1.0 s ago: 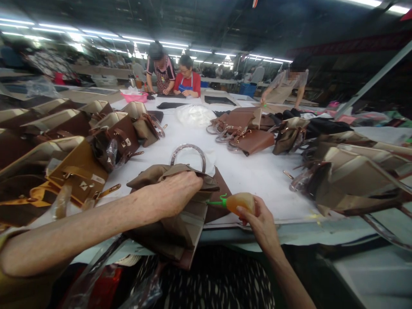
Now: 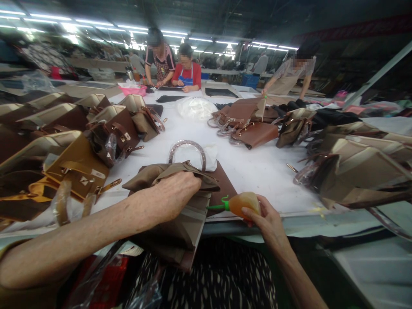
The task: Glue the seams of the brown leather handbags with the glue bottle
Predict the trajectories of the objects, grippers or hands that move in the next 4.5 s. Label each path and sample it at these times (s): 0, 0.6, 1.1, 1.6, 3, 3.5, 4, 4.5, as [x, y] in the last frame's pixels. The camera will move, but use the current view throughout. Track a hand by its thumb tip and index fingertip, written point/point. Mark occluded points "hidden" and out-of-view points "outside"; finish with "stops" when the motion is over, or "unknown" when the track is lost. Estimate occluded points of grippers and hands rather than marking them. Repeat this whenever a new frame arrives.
amber glue bottle with green nozzle: [243, 205] [243, 211] [243, 218] [242, 220] [244, 243] [244, 259] [248, 266] [244, 273]
brown leather handbag with olive lining: [169, 215] [168, 223] [167, 227] [166, 229] [166, 233] [166, 233] stops
left hand: [182, 192]/[192, 195] [178, 201]/[191, 205] [175, 208]/[192, 210] [174, 210]/[192, 210] [173, 213]/[189, 215] [177, 212]/[187, 213] [179, 211]/[184, 210] [178, 211]/[185, 209]
right hand: [244, 206]/[247, 197] [245, 212]/[246, 203] [244, 218]/[245, 209] [244, 220]/[246, 211] [245, 242]/[243, 230] [245, 262]/[241, 246] [250, 265]/[244, 258] [247, 268]/[241, 268]

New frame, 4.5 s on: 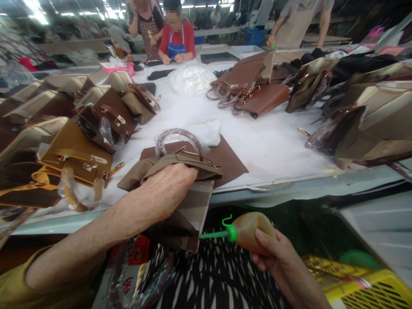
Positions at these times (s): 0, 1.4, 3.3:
amber glue bottle with green nozzle: [253, 233] [254, 219] hidden
brown leather handbag with olive lining: [173, 203] [170, 201] [175, 162]
left hand: [182, 185]/[189, 182] [184, 180]/[192, 182] [189, 139]/[196, 141]
right hand: [256, 228]/[250, 229] [254, 220]/[260, 208] unknown

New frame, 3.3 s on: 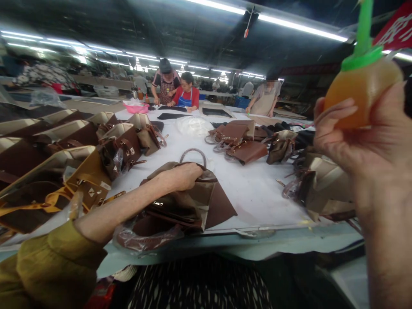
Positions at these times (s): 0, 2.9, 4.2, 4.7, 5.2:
amber glue bottle with green nozzle: [362, 88] hidden [220, 156] [223, 155] [225, 155]
brown leather handbag with olive lining: [177, 197] hidden hidden hidden [186, 207]

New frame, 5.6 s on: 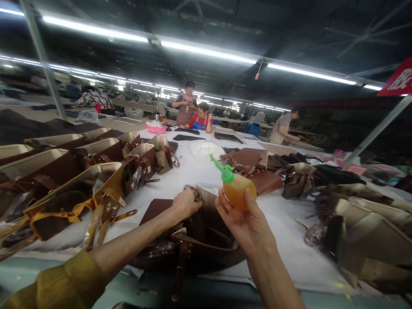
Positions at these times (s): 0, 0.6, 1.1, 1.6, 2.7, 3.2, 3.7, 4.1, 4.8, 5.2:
amber glue bottle with green nozzle: [239, 191] [247, 187] [259, 199] [280, 233] [282, 237] [274, 242] [273, 239] [278, 239] [270, 232] [264, 237]
brown leather handbag with olive lining: [193, 236] [194, 234] [193, 223] [170, 243] [175, 255] [175, 254] [175, 254] [180, 233] stops
left hand: [200, 203]/[197, 204] [197, 200]/[199, 195] [211, 177]/[206, 179] [204, 205]/[199, 199] [212, 222]/[205, 214] [213, 222]/[205, 214] [212, 219]/[206, 213] [208, 208]/[206, 206] [209, 208]/[207, 201] [210, 209]/[209, 201]
right hand: [246, 186]/[238, 183] [254, 184]/[245, 182] [270, 194]/[254, 190] [281, 238]/[281, 224] [281, 242]/[294, 225] [273, 253]/[286, 231] [273, 246]/[284, 228] [278, 244]/[285, 227] [269, 236]/[278, 223] [263, 242]/[273, 227]

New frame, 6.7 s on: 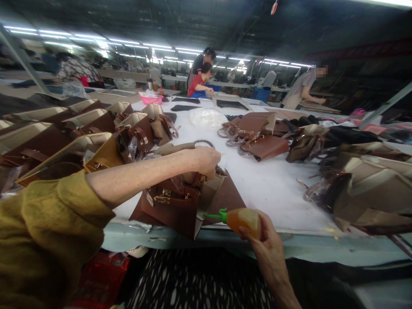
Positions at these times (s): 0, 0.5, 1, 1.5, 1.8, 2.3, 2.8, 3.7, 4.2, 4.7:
amber glue bottle with green nozzle: [243, 222] [243, 224] [248, 210] [234, 199] [233, 202] [233, 200] [234, 205] [232, 212] stops
brown leather handbag with olive lining: [179, 194] [178, 192] [168, 195] [168, 201] [168, 203] [165, 206] [163, 210] [162, 216] stops
left hand: [209, 175]/[209, 168] [203, 171]/[203, 167] [201, 182]/[199, 172] [198, 185]/[195, 179] [194, 185]/[194, 180] [194, 188]/[194, 182] [190, 193]/[193, 184] [189, 199]/[193, 187] stops
right hand: [243, 225]/[249, 211] [246, 224]/[248, 212] [249, 211]/[253, 202] [233, 199]/[240, 192] [234, 203]/[240, 196] [233, 201]/[239, 194] [234, 204]/[238, 199] [233, 211]/[236, 207] [232, 209]/[239, 202] [233, 212]/[235, 207]

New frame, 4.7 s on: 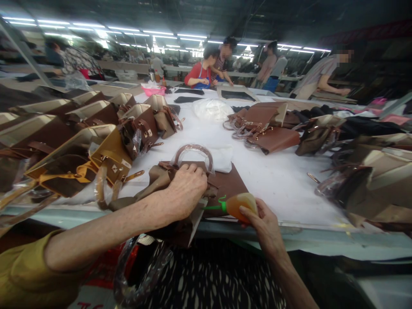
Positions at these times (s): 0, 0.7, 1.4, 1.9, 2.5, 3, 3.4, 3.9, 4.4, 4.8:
amber glue bottle with green nozzle: [241, 207] [241, 217] [240, 224] [242, 239] [241, 236] [240, 242] [249, 251] [241, 227] [240, 218] [244, 238]
right hand: [242, 206]/[243, 201] [240, 215]/[241, 208] [240, 221]/[240, 216] [243, 237]/[239, 228] [243, 232]/[239, 230] [241, 237]/[236, 235] [248, 250]/[255, 234] [243, 226]/[248, 216] [241, 218]/[247, 209] [245, 233]/[245, 225]

